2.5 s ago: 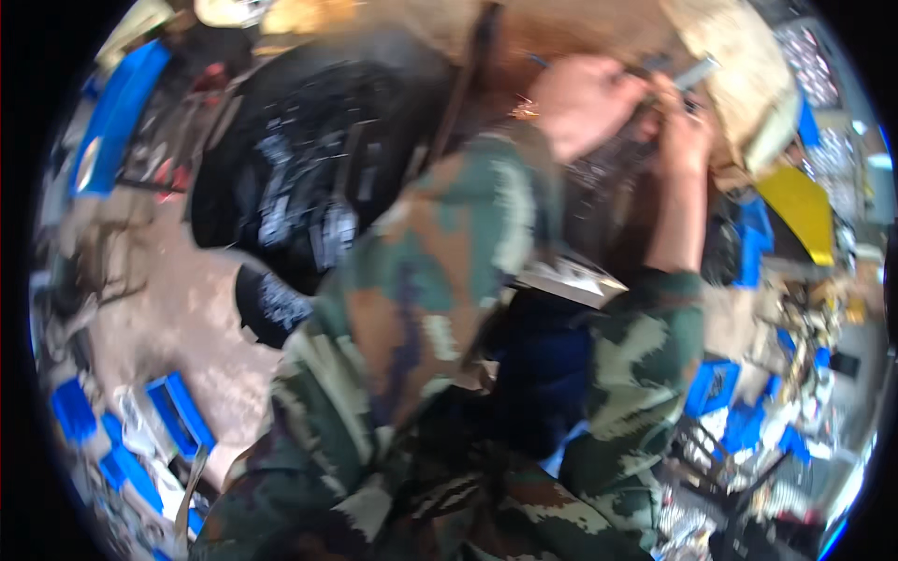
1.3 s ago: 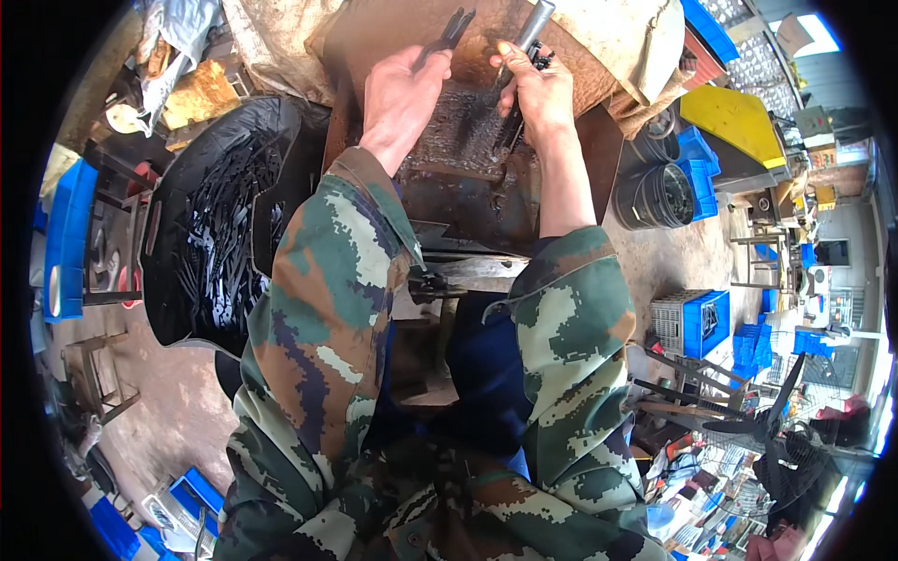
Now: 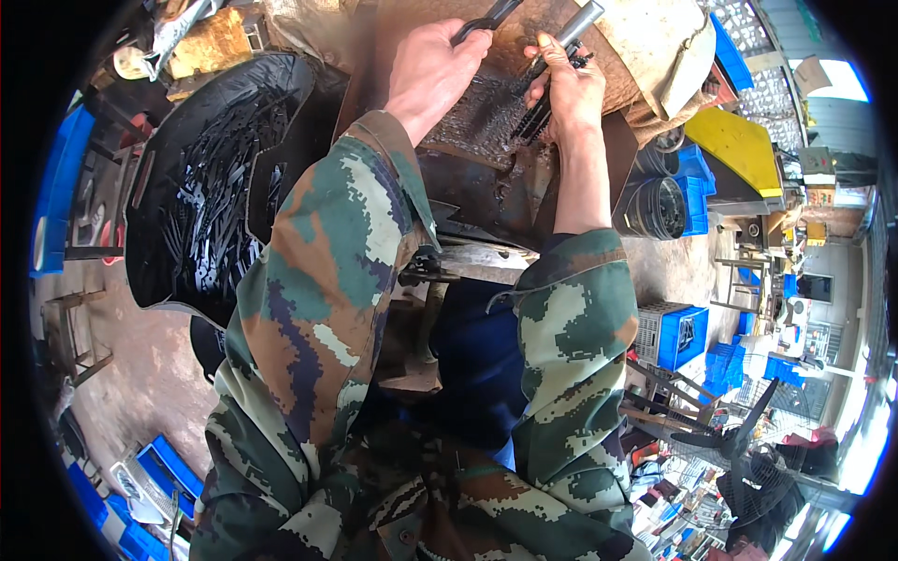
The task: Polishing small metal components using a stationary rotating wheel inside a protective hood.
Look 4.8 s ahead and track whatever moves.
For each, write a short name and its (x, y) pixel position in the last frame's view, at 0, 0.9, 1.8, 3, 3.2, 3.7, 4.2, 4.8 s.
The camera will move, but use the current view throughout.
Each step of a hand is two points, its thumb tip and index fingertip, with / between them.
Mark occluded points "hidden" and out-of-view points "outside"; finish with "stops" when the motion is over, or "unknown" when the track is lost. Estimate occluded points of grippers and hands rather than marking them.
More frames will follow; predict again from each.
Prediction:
metal jig with rod handle: (498, 107) (501, 104) (470, 188) (474, 200) stops
thick bundle of dark metal parts: (542, 109) (538, 106) (472, 278) (536, 192) (544, 198) (562, 207) (571, 214) (484, 267)
small bunch of flat metal blanks: (485, 21) (502, 23) (484, 67) (522, 103) (491, 100) (465, 129) (485, 108) (446, 83)
slim curved metal part: hidden hidden (468, 147) (520, 129) (517, 138) (549, 157) hidden hidden
left hand: (491, 33)/(479, 52) (501, 42)/(489, 44) (475, 86)/(464, 89) (523, 121)/(514, 137) (490, 102)/(488, 120) (441, 131)/(444, 140) (461, 118)/(446, 126) (432, 96)/(422, 97)
right hand: (543, 35)/(543, 41) (542, 33)/(544, 40) (485, 277)/(468, 251) (555, 123)/(553, 124) (558, 128)/(554, 131) (601, 148)/(583, 151) (603, 165)/(594, 168) (491, 276)/(475, 254)

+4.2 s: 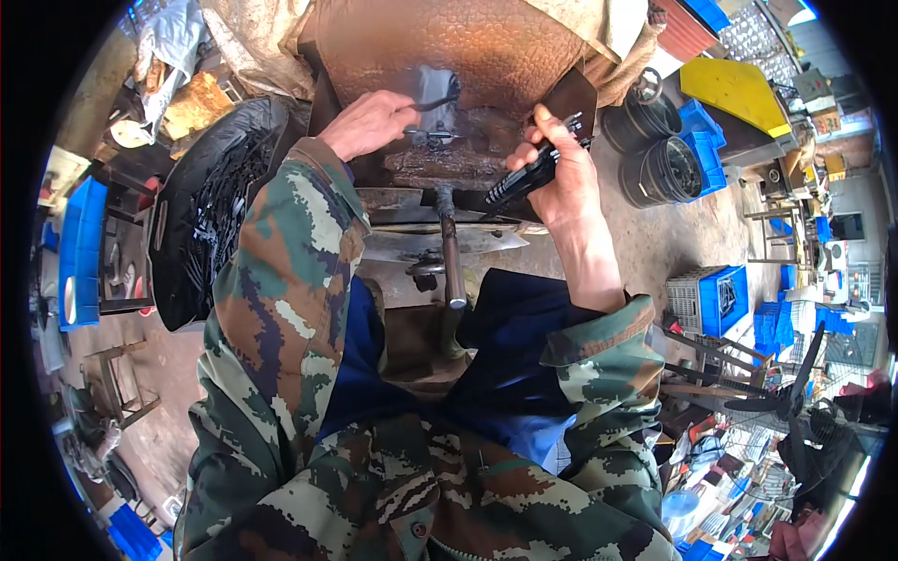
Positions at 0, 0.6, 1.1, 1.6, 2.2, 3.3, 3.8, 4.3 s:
metal jig with rod handle: (442, 182) (441, 176) (467, 150) (454, 97) (440, 96) stops
thick bundle of dark metal parts: (530, 171) (461, 243) (505, 138) (482, 94) (484, 94) (575, 199) (576, 199) (584, 222)
small bunch of flat metal blanks: (435, 100) (396, 88) (392, 39) (381, 22) (432, 40) (586, 120) (580, 106) (593, 114)
left hand: (414, 114)/(406, 126) (385, 103)/(382, 107) (394, 58)/(394, 62) (379, 44)/(395, 49) (439, 58)/(460, 66) (597, 168)/(596, 164) (589, 140)/(588, 141) (590, 144)/(591, 140)
right hand: (546, 115)/(541, 121) (472, 251)/(448, 231) (468, 138)/(475, 127) (460, 36)/(467, 40) (520, 43)/(512, 40) (534, 201)/(535, 195) (567, 232)/(554, 229) (569, 240)/(562, 259)

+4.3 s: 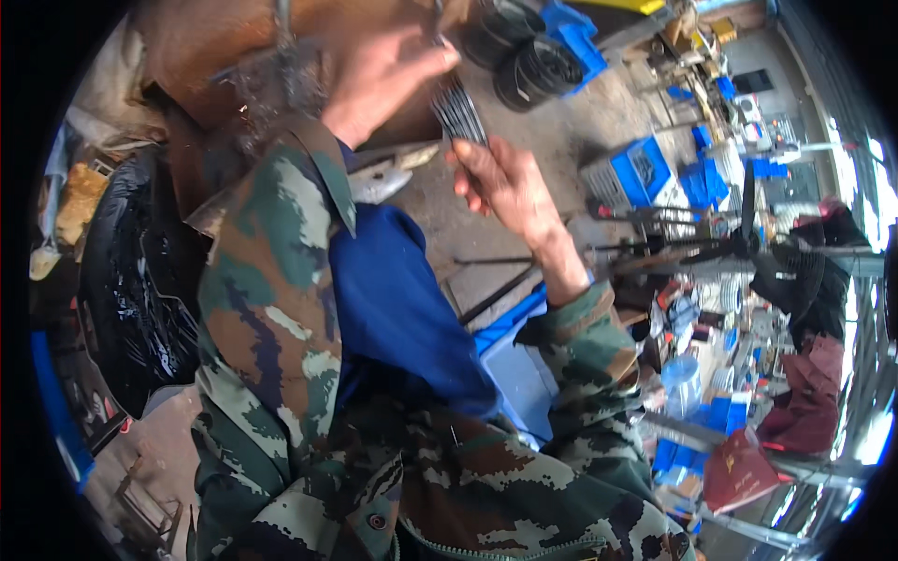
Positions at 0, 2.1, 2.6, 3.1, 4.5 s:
thick bundle of dark metal parts: (462, 123) hidden (600, 393) (493, 329) (520, 318)
small bunch of flat metal blanks: (436, 25) hidden hidden hidden (310, 28)
right hand: (453, 144)/(454, 166) (594, 409)/(597, 412) (597, 402)/(585, 404) (492, 326)/(480, 333) (497, 340)/(499, 336)

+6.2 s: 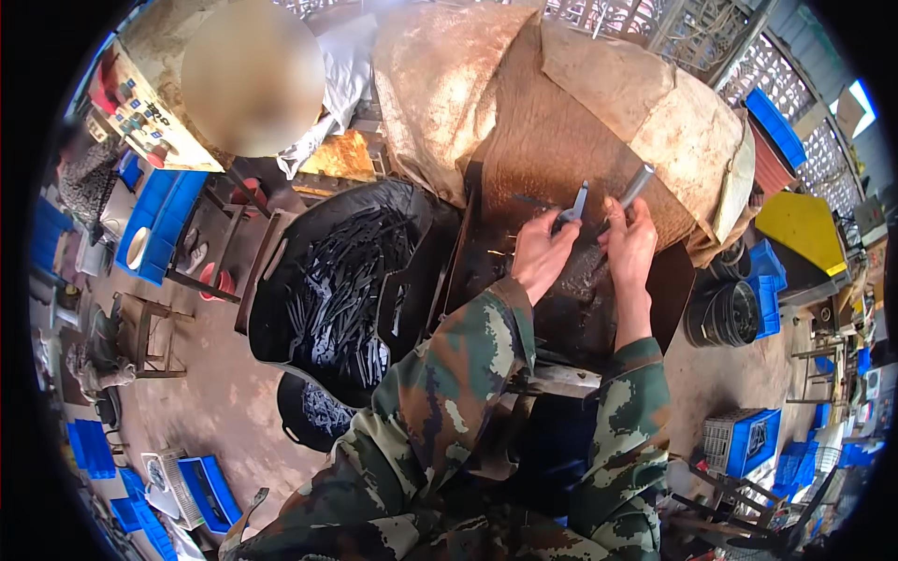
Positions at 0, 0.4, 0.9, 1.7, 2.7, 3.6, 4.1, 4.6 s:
metal jig with rod handle: (585, 261) (588, 264) (584, 257) (581, 256) (562, 331) stops
small bunch of flat metal blanks: (572, 209) (572, 208) (568, 194) (556, 185) (552, 266) (565, 248) (552, 276) (561, 284)
slim curved metal part: hidden hidden hidden hidden (561, 286) (605, 289) (606, 307) (603, 329)
left hand: (576, 223)/(577, 226) (575, 225)/(583, 232) (568, 215)/(578, 221) (561, 203)/(566, 209) (536, 273)/(532, 272) (553, 254)/(553, 256) (531, 277)/(546, 274) (540, 269)/(540, 264)
right hand: (610, 199)/(613, 206) (607, 204)/(612, 206) (606, 194)/(612, 197) (610, 197)/(615, 203) (600, 328)/(593, 316) (626, 292)/(620, 283) (629, 308)/(620, 299) (596, 344)/(597, 330)

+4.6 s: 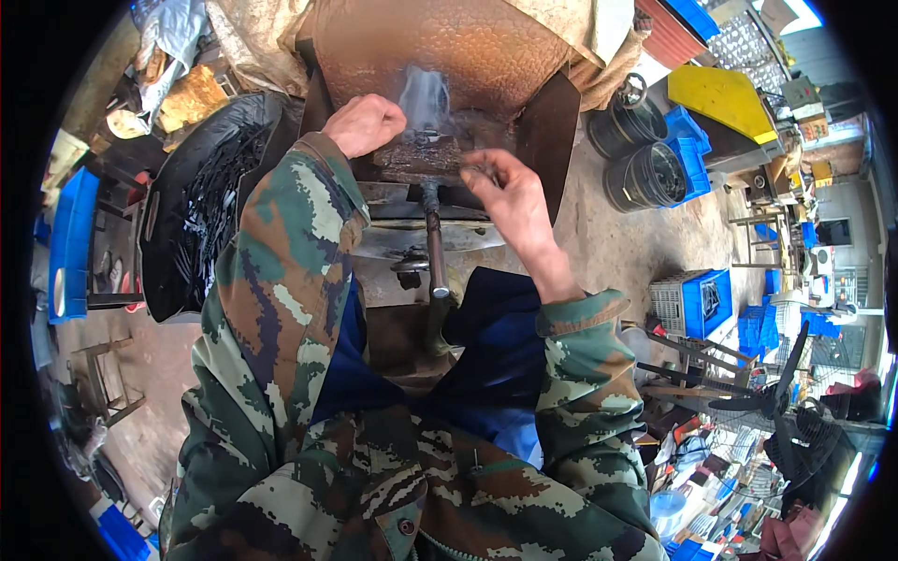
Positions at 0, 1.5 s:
metal jig with rod handle: (427, 174) (432, 107)
slim curved metal part: (484, 171) (461, 38)
left hand: (396, 125)/(398, 123) (386, 73)/(391, 67)
right hand: (471, 180)/(471, 167) (445, 33)/(455, 31)

